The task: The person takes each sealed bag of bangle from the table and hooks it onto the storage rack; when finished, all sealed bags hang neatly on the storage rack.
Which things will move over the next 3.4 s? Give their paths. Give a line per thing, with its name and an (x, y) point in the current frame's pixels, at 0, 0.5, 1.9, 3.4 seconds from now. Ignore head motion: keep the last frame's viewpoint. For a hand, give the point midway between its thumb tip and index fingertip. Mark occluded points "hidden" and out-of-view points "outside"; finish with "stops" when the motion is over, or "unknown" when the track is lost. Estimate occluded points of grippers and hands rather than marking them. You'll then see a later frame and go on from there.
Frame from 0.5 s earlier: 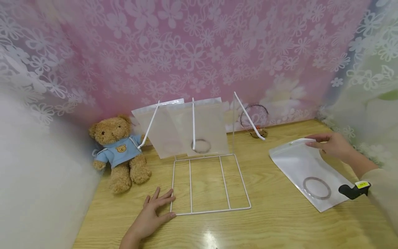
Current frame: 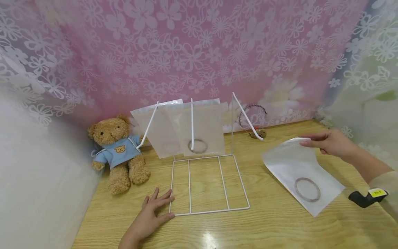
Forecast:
translucent sealed bag with brown bangle: (301, 174) (285, 174) (263, 160) (245, 138)
right hand: (305, 140) (304, 138) (297, 131) (267, 109)

